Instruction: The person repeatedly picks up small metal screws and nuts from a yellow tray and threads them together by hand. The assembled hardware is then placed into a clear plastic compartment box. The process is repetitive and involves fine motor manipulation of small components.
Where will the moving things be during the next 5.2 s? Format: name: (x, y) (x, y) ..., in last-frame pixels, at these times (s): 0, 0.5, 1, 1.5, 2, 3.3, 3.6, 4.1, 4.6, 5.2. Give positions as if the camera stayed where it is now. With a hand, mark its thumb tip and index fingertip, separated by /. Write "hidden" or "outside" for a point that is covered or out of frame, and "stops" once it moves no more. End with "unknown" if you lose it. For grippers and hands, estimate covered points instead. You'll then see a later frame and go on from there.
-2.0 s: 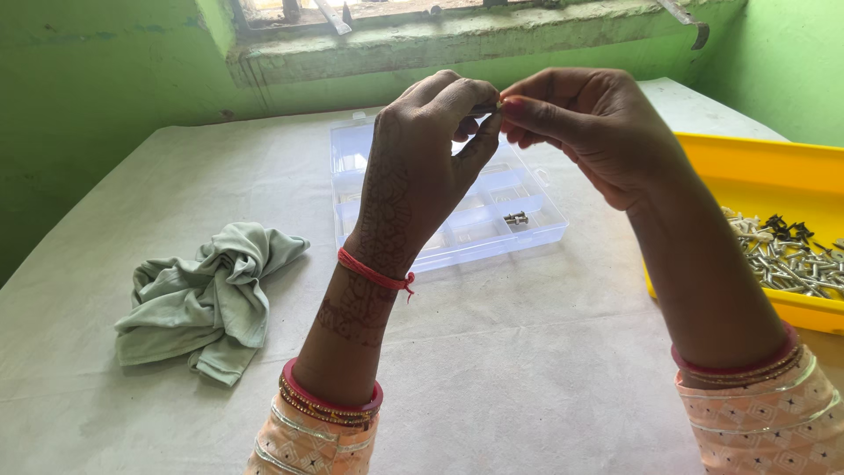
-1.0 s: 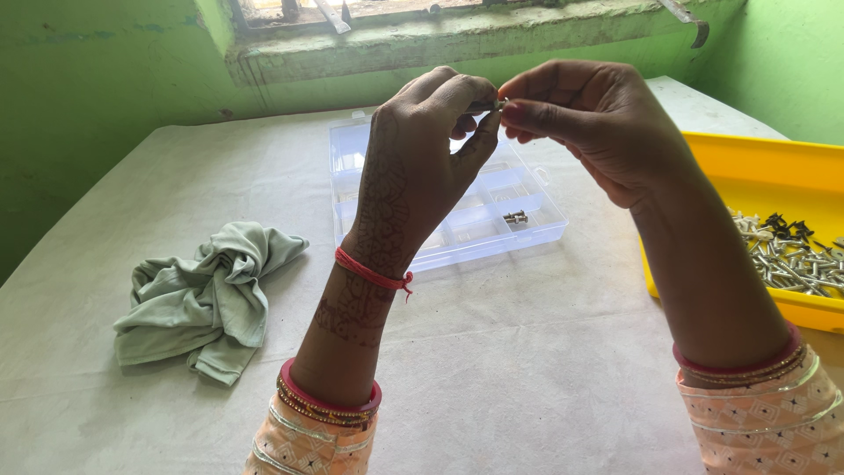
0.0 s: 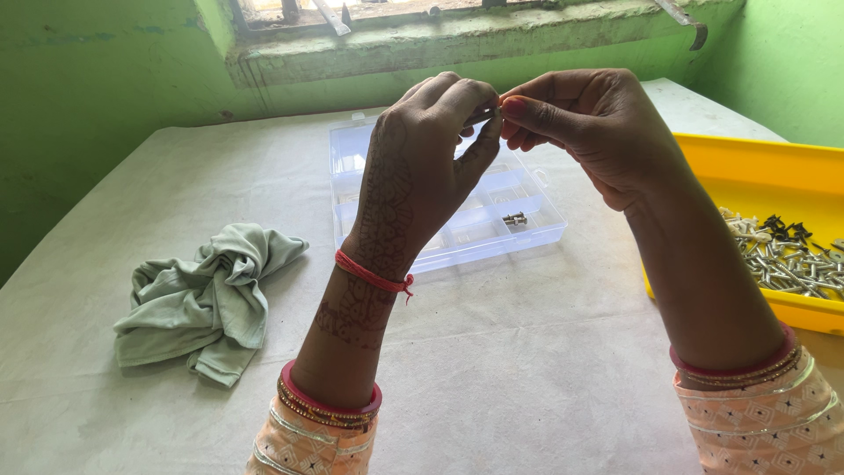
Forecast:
right hand: (518, 109)/(505, 106) (516, 106)/(507, 107) (519, 103)/(508, 105) (521, 99)/(502, 111) (511, 108)/(499, 108) (518, 102)/(496, 102) (516, 121)/(506, 99) (528, 103)/(513, 95) (531, 100)/(513, 95) (538, 91)/(522, 89)

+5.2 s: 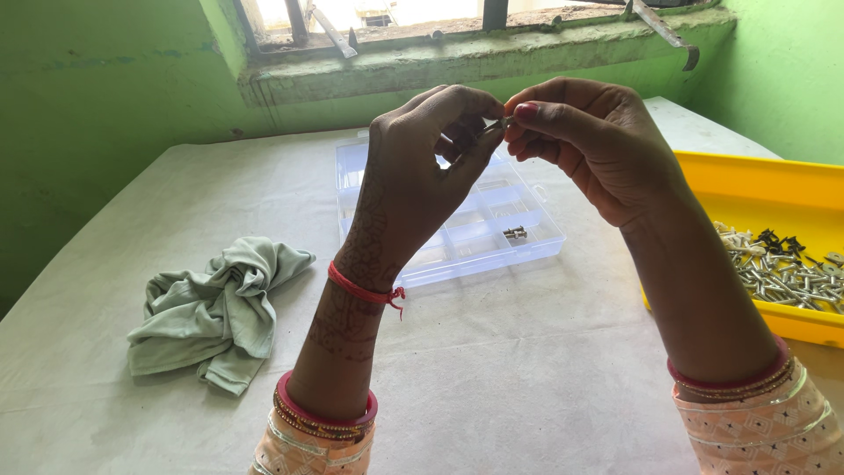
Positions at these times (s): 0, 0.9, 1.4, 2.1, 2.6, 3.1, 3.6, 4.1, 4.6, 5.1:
left hand: (501, 130)/(496, 113) (507, 129)/(500, 114) (515, 136)/(503, 106) (514, 121)/(504, 105) (511, 117)/(505, 107) (493, 111)/(491, 131) (502, 114)/(492, 110) (511, 125)/(491, 95) (498, 115)/(494, 106) (495, 114)/(493, 100)
right hand: (532, 111)/(517, 109) (528, 122)/(516, 108) (529, 118)/(522, 105) (526, 120)/(518, 107) (528, 120)/(520, 106) (533, 115)/(525, 101) (534, 114)/(528, 100) (533, 114)/(526, 100) (524, 120)/(518, 101) (513, 128)/(516, 95)

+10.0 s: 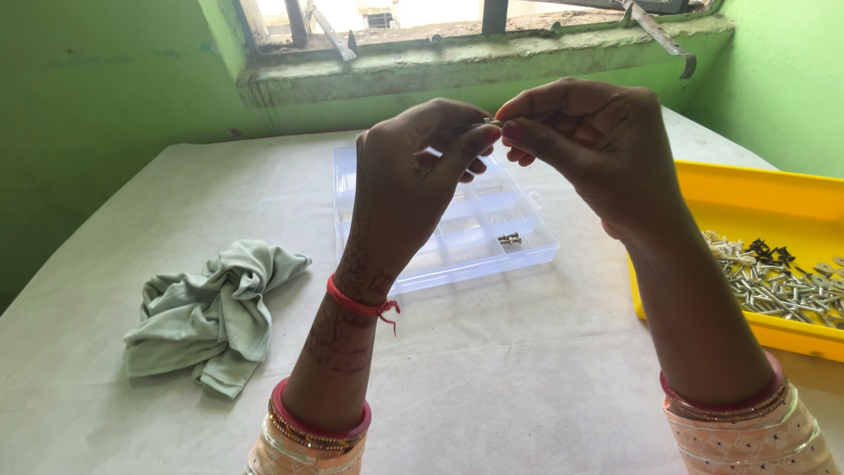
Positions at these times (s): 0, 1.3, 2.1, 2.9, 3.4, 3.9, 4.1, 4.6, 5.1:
silver screw with nut: (492, 121) (495, 126) (490, 128) (494, 132) (432, 351) (431, 335) (468, 171) (487, 148) (497, 140)
left hand: (491, 131)/(490, 123) (479, 124)/(479, 125) (486, 130)/(489, 113) (471, 113)/(469, 121) (472, 125)/(470, 128) (464, 123)/(463, 128) (466, 129)/(452, 140) (487, 149)/(486, 135) (484, 127)/(486, 108)
right hand: (511, 134)/(507, 114) (513, 135)/(509, 115) (511, 137)/(506, 116) (510, 143)/(515, 115) (485, 226)/(477, 227) (443, 332)/(440, 332) (492, 177)/(477, 169) (500, 154)/(502, 135) (519, 127)/(515, 122)

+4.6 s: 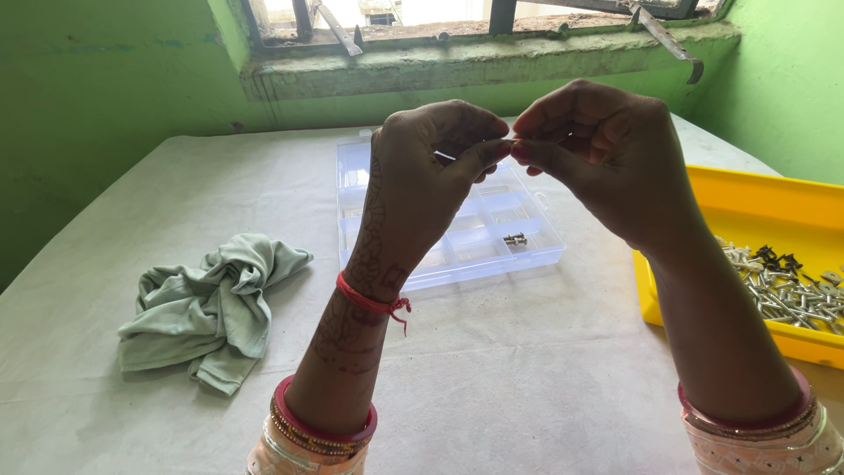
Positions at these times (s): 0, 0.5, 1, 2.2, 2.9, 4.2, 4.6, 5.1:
silver screw with nut: (509, 141) (522, 132) (522, 121) (525, 119) (525, 118) (518, 112) (512, 120) (515, 120)
left hand: (506, 143)/(505, 129) (504, 120)/(508, 100) (506, 125)/(505, 105) (501, 113)/(497, 123) (508, 123)/(496, 90) (493, 109)/(501, 90) (490, 117)/(498, 99) (489, 118)/(498, 102)
right hand: (518, 149)/(521, 129) (541, 121)/(535, 116) (531, 139)/(536, 103) (531, 135)/(539, 104) (532, 132)/(542, 105) (532, 147)/(535, 89) (534, 145)/(538, 89) (533, 140)/(534, 95)

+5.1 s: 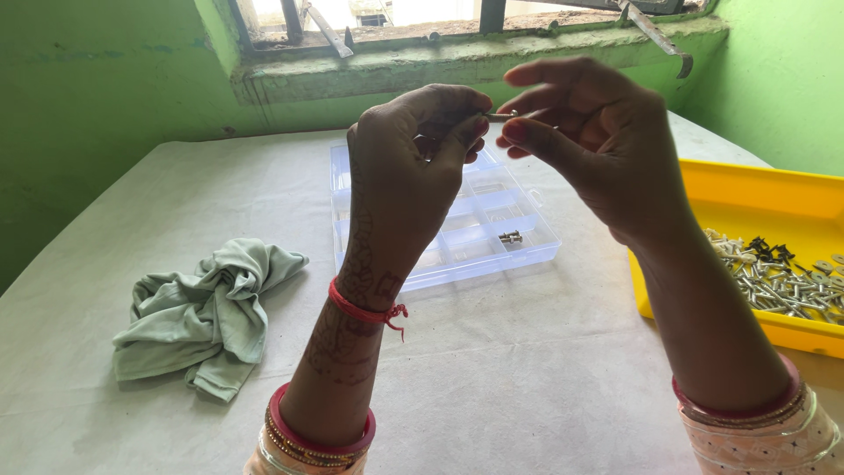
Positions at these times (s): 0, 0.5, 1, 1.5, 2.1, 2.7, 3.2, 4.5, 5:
silver screw with nut: (501, 116) (509, 115) (509, 116) (509, 115) (516, 108) (509, 111) (509, 121) (513, 239) (513, 236)
left hand: (477, 115)/(486, 99) (486, 114)/(479, 112) (484, 115)/(484, 113) (493, 115)/(496, 99) (490, 111)/(490, 110) (489, 114)/(491, 110) (494, 119)/(492, 110) (511, 175)/(481, 169) (510, 181)/(482, 175)
right hand: (522, 137)/(521, 90) (520, 126)/(518, 102) (519, 127)/(516, 105) (517, 127)/(518, 104) (522, 117)/(523, 94) (521, 121)/(521, 99) (517, 132)/(513, 109) (522, 241)/(522, 237) (518, 232)/(518, 230)

